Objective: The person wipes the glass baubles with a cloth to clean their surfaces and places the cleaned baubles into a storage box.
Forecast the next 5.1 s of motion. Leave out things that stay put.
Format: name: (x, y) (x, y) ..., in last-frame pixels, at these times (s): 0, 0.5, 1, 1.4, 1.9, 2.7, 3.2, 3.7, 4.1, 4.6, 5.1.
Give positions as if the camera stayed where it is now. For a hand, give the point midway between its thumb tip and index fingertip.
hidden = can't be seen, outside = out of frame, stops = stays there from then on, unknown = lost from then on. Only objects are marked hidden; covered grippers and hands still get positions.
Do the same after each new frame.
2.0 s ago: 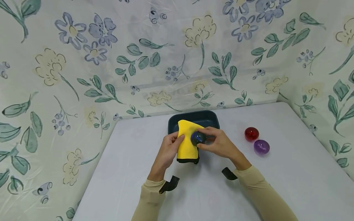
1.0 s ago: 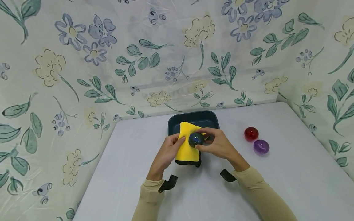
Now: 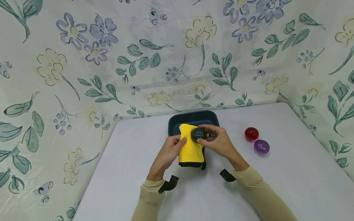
right hand: (189, 133) (190, 133) (190, 134) (190, 136) (190, 138) stops

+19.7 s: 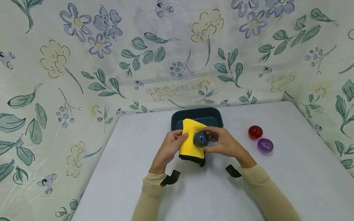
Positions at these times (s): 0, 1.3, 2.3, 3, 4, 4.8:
blue glass bauble: (201, 139) (201, 136) (196, 128) (191, 120) (185, 117) (185, 122)
yellow cloth with black trim: (191, 143) (194, 145) (197, 152) (200, 154) (198, 156) (197, 157)
left hand: (180, 132) (181, 134) (183, 141) (183, 147) (180, 151) (178, 152)
right hand: (192, 140) (193, 137) (189, 128) (183, 121) (178, 118) (177, 122)

